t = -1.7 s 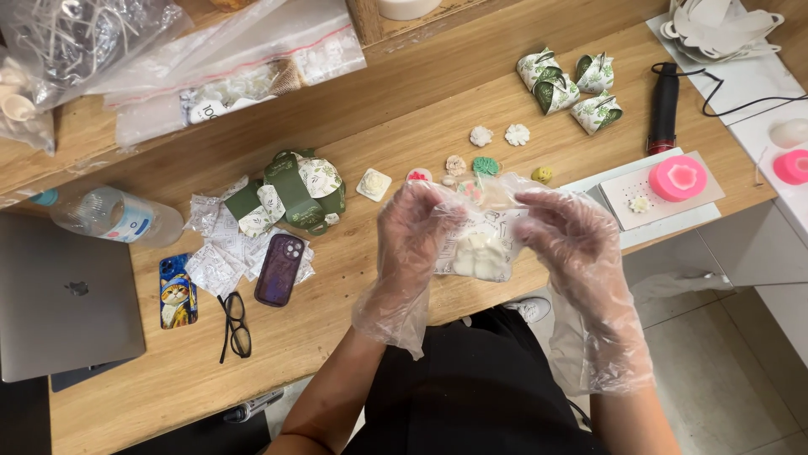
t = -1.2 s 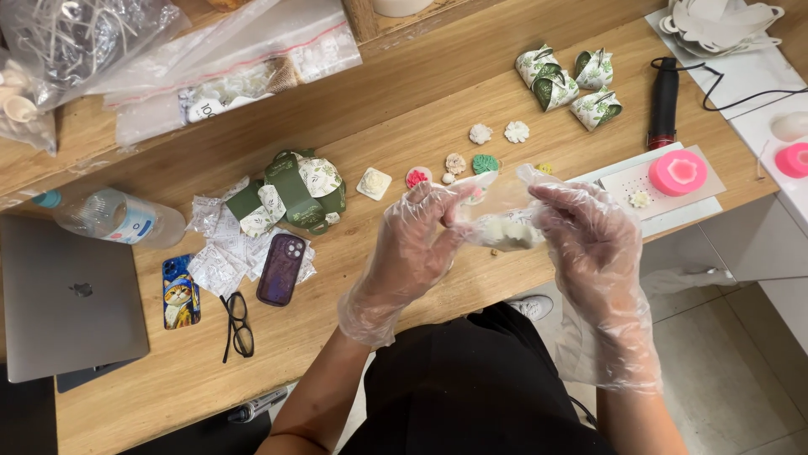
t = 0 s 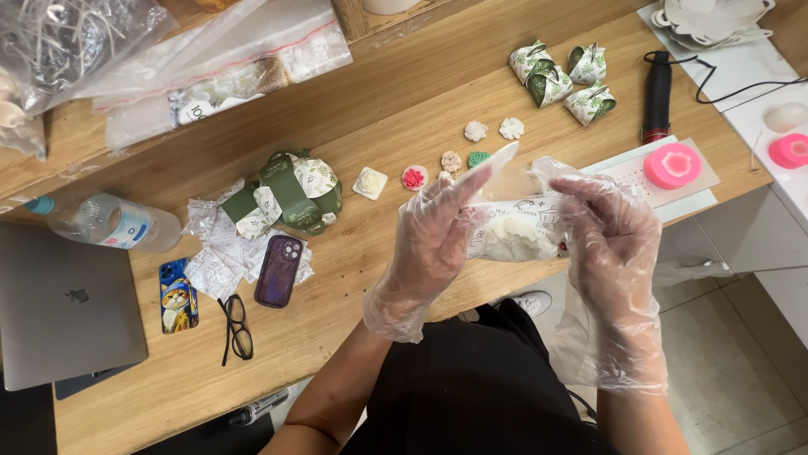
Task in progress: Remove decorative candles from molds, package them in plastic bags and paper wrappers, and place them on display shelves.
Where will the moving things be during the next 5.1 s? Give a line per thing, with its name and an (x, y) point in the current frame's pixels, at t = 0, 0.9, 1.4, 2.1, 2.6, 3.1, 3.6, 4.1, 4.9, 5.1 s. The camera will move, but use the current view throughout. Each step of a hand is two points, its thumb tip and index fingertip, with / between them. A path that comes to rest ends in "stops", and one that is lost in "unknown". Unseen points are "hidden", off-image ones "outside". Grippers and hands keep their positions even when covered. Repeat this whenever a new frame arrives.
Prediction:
white flower candle in clear plastic bag: (511, 234) (483, 244) (479, 269) (470, 273) (374, 257) (376, 253) (376, 253) (376, 253) hidden hidden
green and white leaf-print paper box: (590, 104) (590, 104) (590, 104) (590, 104) (590, 104) (590, 104) (588, 105) outside outside outside
left hand: (485, 210)/(487, 166) (471, 206)/(475, 214) (481, 226)/(482, 233) (443, 246)/(444, 258) (353, 255)/(357, 256) (375, 230)/(356, 218) (435, 265)/(421, 261) (698, 138)/(686, 129) outside outside
right hand: (564, 206)/(557, 188) (512, 237)/(513, 224) (500, 218)/(499, 216) (492, 234)/(486, 247) (540, 252)/(531, 260) (673, 122)/(676, 128) (602, 94)/(602, 95) outside outside unknown

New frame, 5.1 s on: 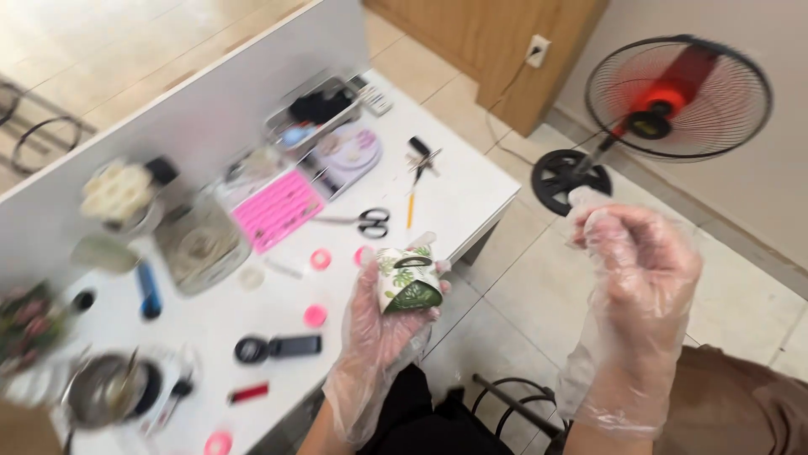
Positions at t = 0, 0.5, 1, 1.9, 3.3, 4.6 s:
green and white leaf-print paper box: (409, 279) (468, 105) (548, 3) (528, 126) (417, 59) (479, 24)
left hand: (366, 254)/(427, 238) (440, 69)/(488, 69) outside (502, 102)/(525, 93) (395, 36)/(418, 45) outside
right hand: (598, 221)/(595, 217) (764, 56)/(757, 57) outside (661, 110)/(650, 103) (429, 37)/(426, 30) (485, 6)/(487, 12)

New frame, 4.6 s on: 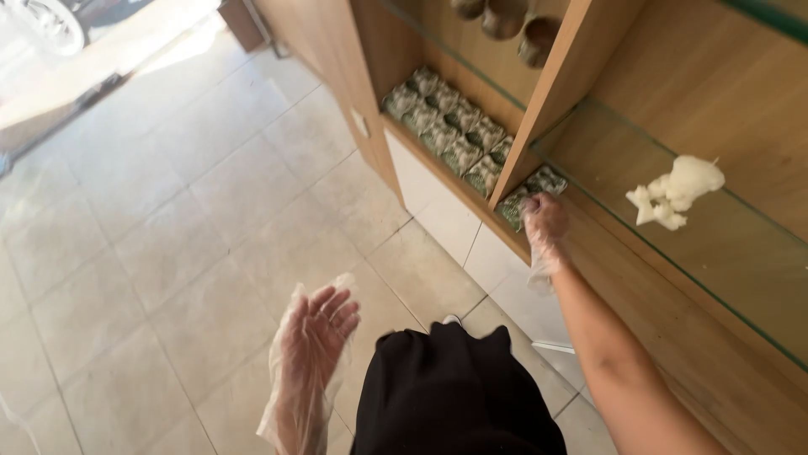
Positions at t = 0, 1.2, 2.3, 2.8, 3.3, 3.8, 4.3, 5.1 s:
left hand: (294, 289)/(331, 285) outside (729, 77)/(721, 95) outside outside outside outside unknown
right hand: (529, 198)/(532, 200) (162, 126)/(178, 139) (639, 274)/(642, 288) outside outside outside outside unknown

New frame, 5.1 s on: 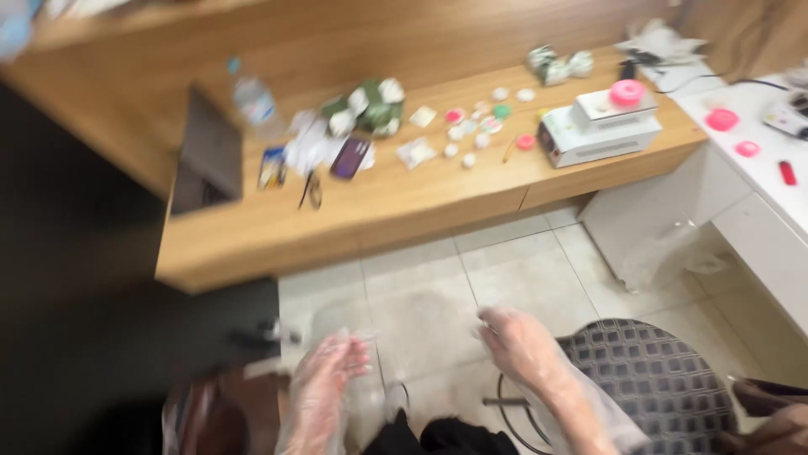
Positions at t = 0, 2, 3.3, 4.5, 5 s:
green and white leaf-print paper box: (553, 72) outside hidden hidden outside
left hand: (338, 344)/(351, 336) (578, 19)/(585, 16) unknown

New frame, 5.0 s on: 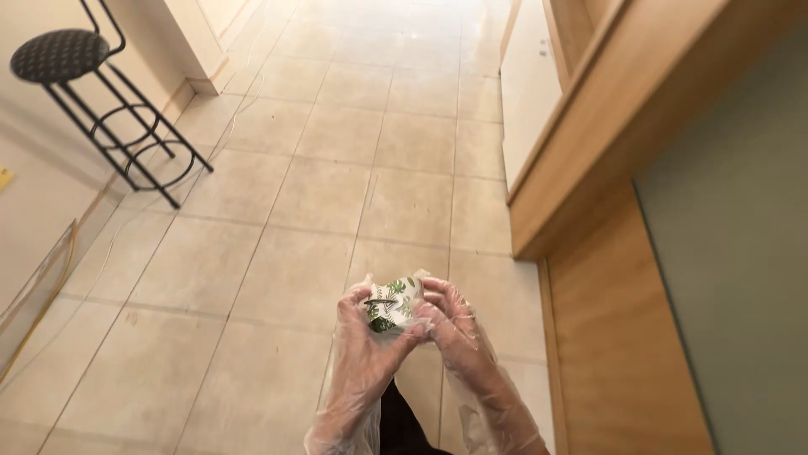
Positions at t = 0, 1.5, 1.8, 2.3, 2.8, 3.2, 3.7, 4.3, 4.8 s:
green and white leaf-print paper box: (393, 305) (378, 258) (489, 259) (560, 264) (532, 52) (532, 52) hidden hidden hidden
left hand: (427, 326)/(372, 283) (394, 305)/(407, 246) (407, 248)/(423, 208) (397, 174)/(401, 162) (441, 41)/(450, 39) outside outside (639, 120)/(644, 140) (731, 375)/(740, 397)
right hand: (429, 302)/(425, 279) (432, 289)/(445, 290) (523, 288)/(523, 290) (582, 297)/(578, 300) (476, 168)/(489, 184) (460, 86)/(461, 97) (514, 22)/(514, 37) (520, 176)/(515, 191) outside

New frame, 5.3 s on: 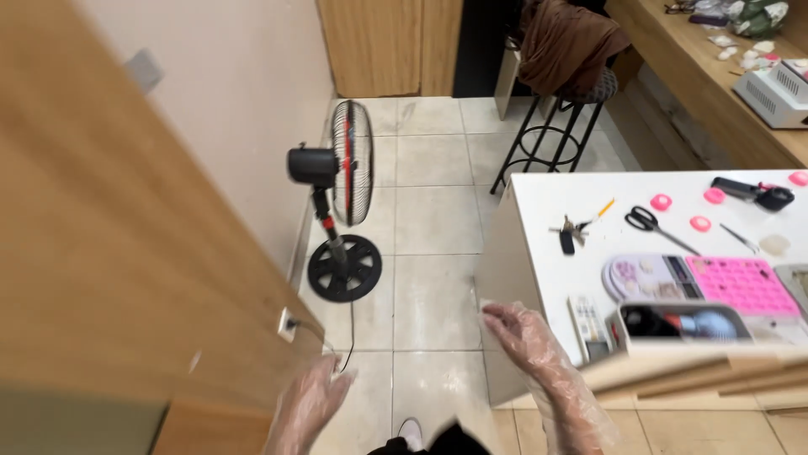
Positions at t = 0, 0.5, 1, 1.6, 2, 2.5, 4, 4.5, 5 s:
white flower candle in clear plastic bag: (721, 40) (721, 40) (721, 40) (721, 40) (721, 40) (721, 40) (730, 11) outside outside
left hand: (351, 375)/(338, 358) (452, 148)/(446, 143) (435, 41)/(431, 41) outside outside outside (720, 16)/(717, 18) outside outside
right hand: (484, 323)/(484, 313) (496, 154)/(499, 155) (466, 38)/(467, 42) outside outside outside outside outside outside

